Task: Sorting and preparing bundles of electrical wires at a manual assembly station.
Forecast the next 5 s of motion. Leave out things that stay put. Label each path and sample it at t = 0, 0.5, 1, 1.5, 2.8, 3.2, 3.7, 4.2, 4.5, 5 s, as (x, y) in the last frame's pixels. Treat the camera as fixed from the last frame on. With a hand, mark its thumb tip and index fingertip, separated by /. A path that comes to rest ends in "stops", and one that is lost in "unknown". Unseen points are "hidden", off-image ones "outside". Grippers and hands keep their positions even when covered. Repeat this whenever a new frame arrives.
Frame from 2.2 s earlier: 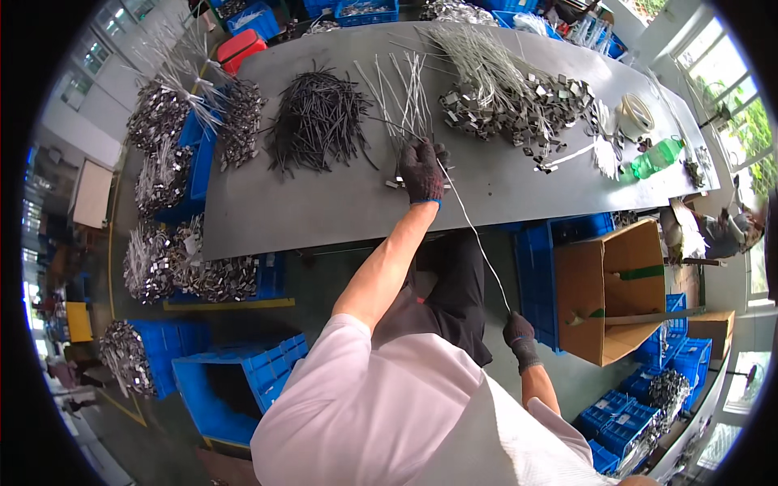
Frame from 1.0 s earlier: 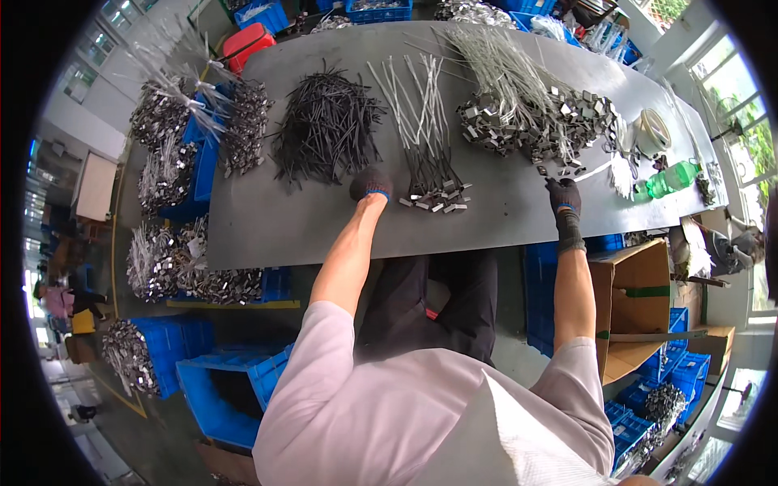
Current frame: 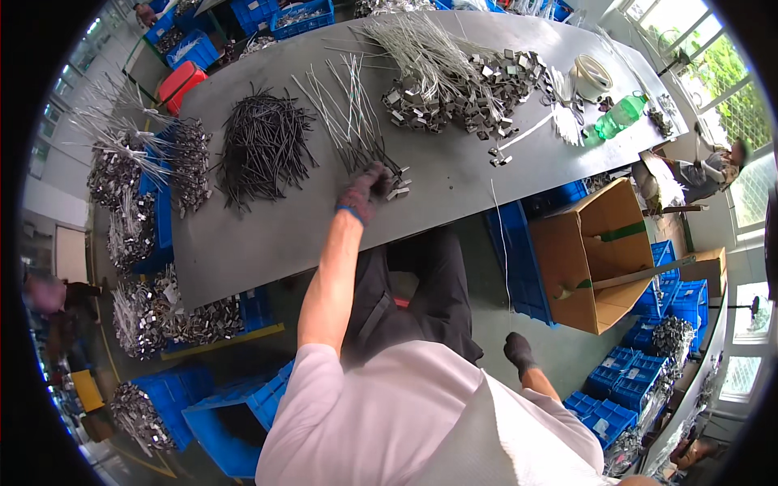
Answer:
white wire with metal terminal: (504, 253) (452, 230) (400, 132) hidden hidden hidden hidden hidden hidden hidden
white wire with metal terminal: hidden hidden hidden hidden (513, 263) (460, 222) (451, 231) (416, 169) (411, 221) (387, 137)
thin black sleeve: (334, 167) (355, 139) (429, 180) hidden hidden hidden hidden hidden hidden hidden
thin black sleeve: hidden hidden hidden hidden hidden (408, 156) (411, 144) (344, 129) (301, 122) (415, 184)
left hand: (379, 164)/(381, 166) (397, 147)/(402, 150) (447, 206)/(448, 210) (322, 164)/(313, 170) (416, 183)/(418, 182) (437, 176)/(437, 175) (423, 167)/(423, 168) (430, 175)/(432, 180) (332, 139)/(341, 136) (425, 203)/(432, 206)
right hand: (510, 338)/(509, 334) (493, 311)/(492, 308) (453, 198)/(458, 189) (496, 154)/(517, 140) (500, 353)/(500, 352) (482, 312)/(480, 309) (489, 320)/(489, 319) (448, 245)/(450, 242) (453, 278)/(457, 274) (432, 214)/(428, 207)

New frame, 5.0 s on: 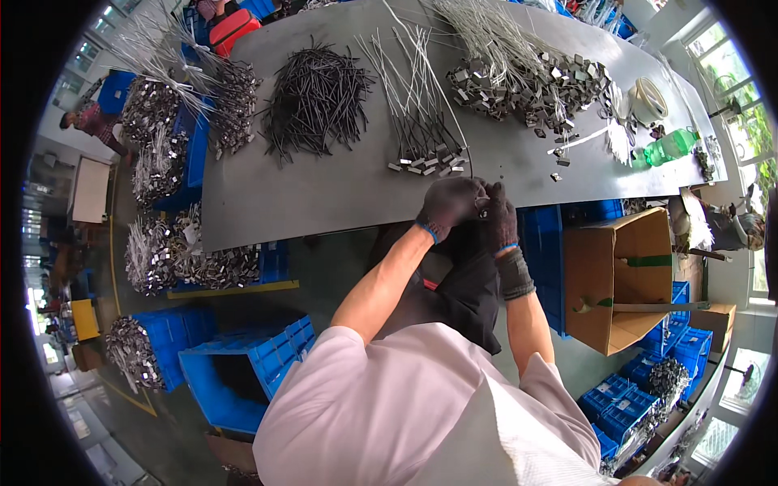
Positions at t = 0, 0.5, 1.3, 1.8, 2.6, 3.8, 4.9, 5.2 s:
white wire with metal terminal: hidden hidden (567, 163) (502, 278) (501, 192) (462, 87) hidden hidden
white wire with metal terminal: hidden hidden hidden hidden hidden hidden (562, 157) (570, 185)
thin black sleeve: hidden hidden hidden hidden (355, 137) (473, 138) hidden hidden
left hand: (478, 185)/(483, 189) (444, 140)/(445, 148) (360, 133)/(352, 135) (373, 146)/(371, 147) (371, 142)/(372, 144) (477, 178)/(480, 178) (348, 118)/(340, 113) (349, 127)/(350, 130)
right hand: (481, 198)/(477, 190) (514, 165)/(517, 159) (545, 208)/(543, 206) (518, 358)/(517, 357) (513, 291)/(511, 288) (478, 174)/(484, 160) (556, 175)/(550, 180) (558, 239)/(558, 237)

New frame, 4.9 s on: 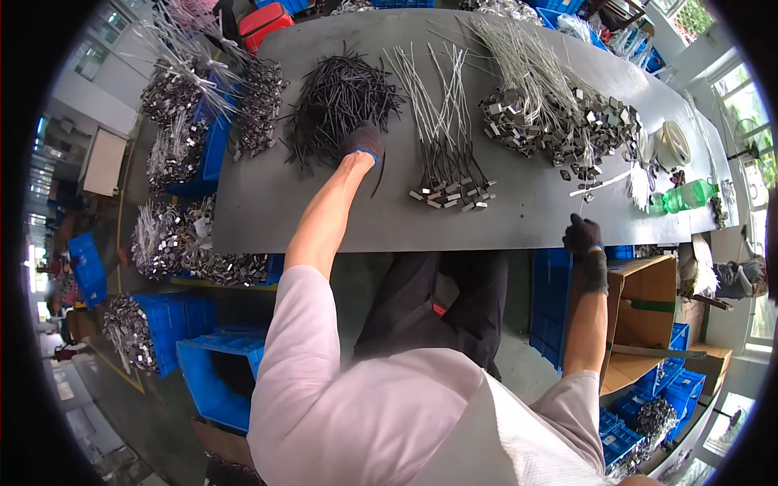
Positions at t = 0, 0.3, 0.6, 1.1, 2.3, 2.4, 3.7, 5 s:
white wire with metal terminal: (581, 200) (584, 229) (546, 282) (503, 250) hidden hidden hidden hidden
white wire with metal terminal: hidden hidden hidden hidden (552, 169) (552, 169) (504, 235) hidden
thin black sleeve: (379, 177) (379, 177) (379, 177) (379, 177) (385, 167) (387, 167) (454, 139) hidden
left hand: (373, 136)/(365, 129) (374, 147)/(374, 151) (420, 158)/(421, 159) (489, 171)/(490, 172) (381, 179)/(372, 179) (382, 183)/(372, 182) (482, 163)/(484, 167) (476, 200)/(472, 208)
right hand: (572, 218)/(566, 222) (566, 280)/(566, 278) (521, 366)/(522, 363) (519, 338)/(520, 339) (537, 175)/(544, 168) (533, 183)/(540, 173) (511, 333)/(510, 330) (519, 203)/(517, 196)

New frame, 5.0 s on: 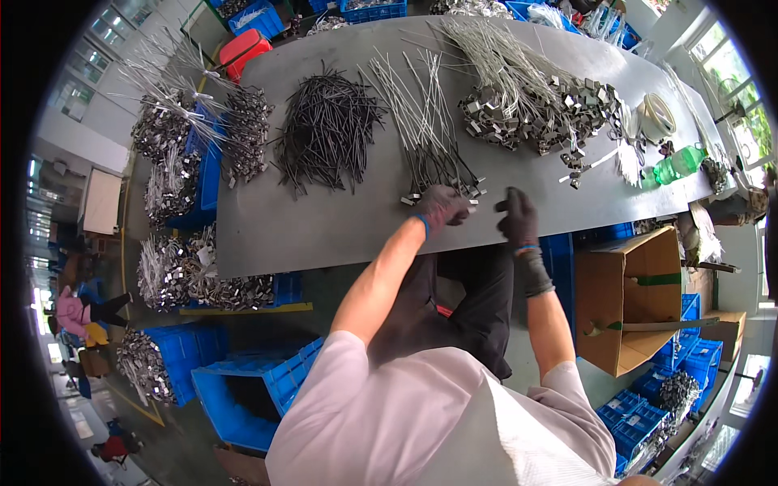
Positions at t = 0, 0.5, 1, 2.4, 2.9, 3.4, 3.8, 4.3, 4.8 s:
bundle of black-sleeved white wires: (428, 143) (428, 143) (428, 143) (428, 143) (428, 143) (428, 143) (432, 149) (439, 152) (398, 143)
white wire with metal terminal: hidden (575, 166) (578, 189) (501, 240) (487, 138) hidden hidden hidden hidden
thin black sleeve: hidden hidden hidden (467, 173) (495, 210) hidden hidden hidden hidden
left hand: (469, 197)/(466, 206) (385, 172)/(380, 172) (365, 182)/(359, 183) (482, 196)/(482, 202) (503, 243)/(502, 248) (436, 182)/(430, 190) (425, 169)/(419, 171) (455, 177)/(455, 176) (401, 127)/(400, 137)
right hand: (512, 196)/(509, 189) (567, 171)/(573, 172) (554, 229)/(559, 221) (526, 335)/(526, 335) (500, 243)/(507, 227) (461, 165)/(475, 158) (434, 143)/(450, 144) (427, 163)/(440, 166) (399, 162)/(400, 167)

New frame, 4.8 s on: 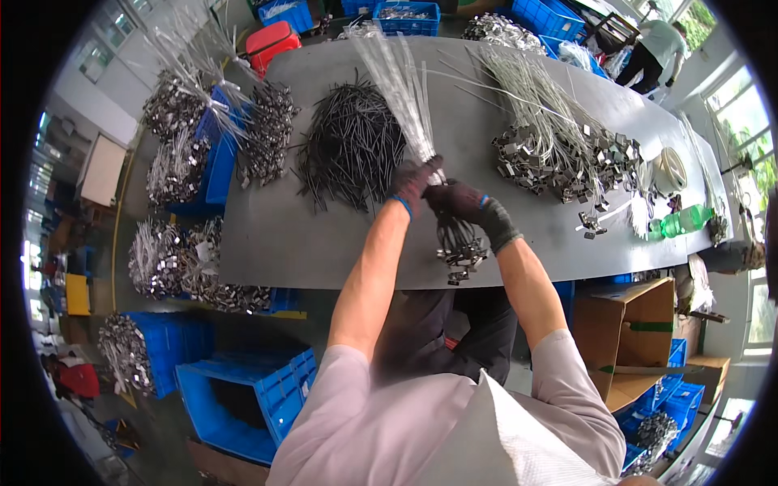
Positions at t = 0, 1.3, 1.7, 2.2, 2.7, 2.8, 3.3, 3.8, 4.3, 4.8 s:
bundle of black-sleeved white wires: (434, 176) (408, 173) (414, 166) (476, 183) (468, 181) (445, 182) (466, 196) (477, 191) stops
white tying strip: hidden (613, 217) (599, 213) (552, 218) (478, 260) (444, 253) (456, 258) (509, 226) (508, 182) (487, 187)
left hand: (438, 159)/(434, 169) (431, 139)/(430, 148) (433, 131)/(431, 140) (504, 163)/(503, 159) (473, 191)/(461, 183) (478, 207)/(470, 196) (496, 196)/(480, 209) (467, 198)/(463, 187) (481, 179)/(476, 172) (497, 159)/(494, 163)
right hand: (430, 194)/(430, 199) (569, 226)/(575, 232) (560, 243)/(562, 245) (514, 241)/(509, 240) (460, 271)/(459, 274) (438, 271)/(440, 268) (478, 247)/(463, 232) (514, 232)/(501, 234) (528, 173)/(526, 167) (504, 185)/(496, 179)

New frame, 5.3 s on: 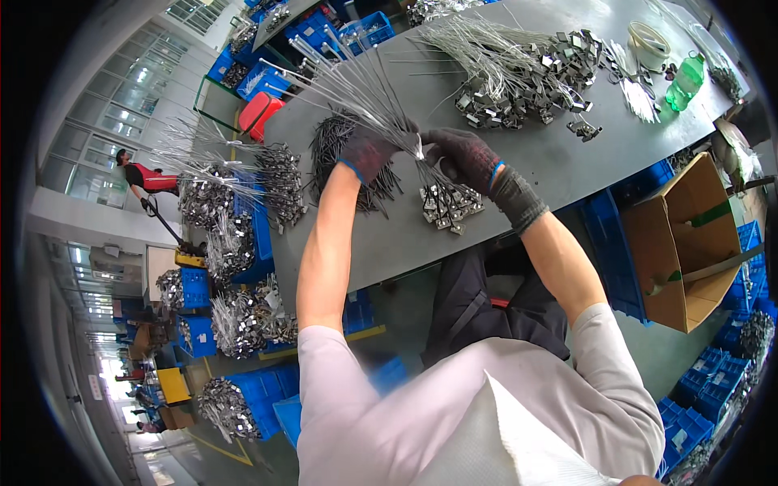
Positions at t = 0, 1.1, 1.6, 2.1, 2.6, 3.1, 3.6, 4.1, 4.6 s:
bundle of black-sleeved white wires: (417, 151) (427, 153) (423, 154) (428, 153) (433, 158) (393, 161) (264, 263) (226, 285) (233, 187)
white tying strip: (419, 152) (430, 147) (422, 135) (444, 150) (439, 156) (355, 201) (257, 266) (224, 286) (231, 183)
left hand: (415, 140)/(416, 134) (419, 146)/(423, 138) (413, 143)/(421, 140) (425, 143)/(421, 137) (417, 159)/(420, 168) (392, 128)/(410, 142) (180, 247)/(208, 230) (168, 262)/(192, 252) (224, 189)/(225, 199)
right hand: (433, 139)/(421, 141) (438, 117)/(434, 109) (431, 146)/(431, 149) (437, 149)/(426, 151) (453, 150)/(459, 146) (488, 187)/(490, 175) (504, 209)/(501, 208) (476, 198)/(476, 191) (479, 200)/(478, 193)

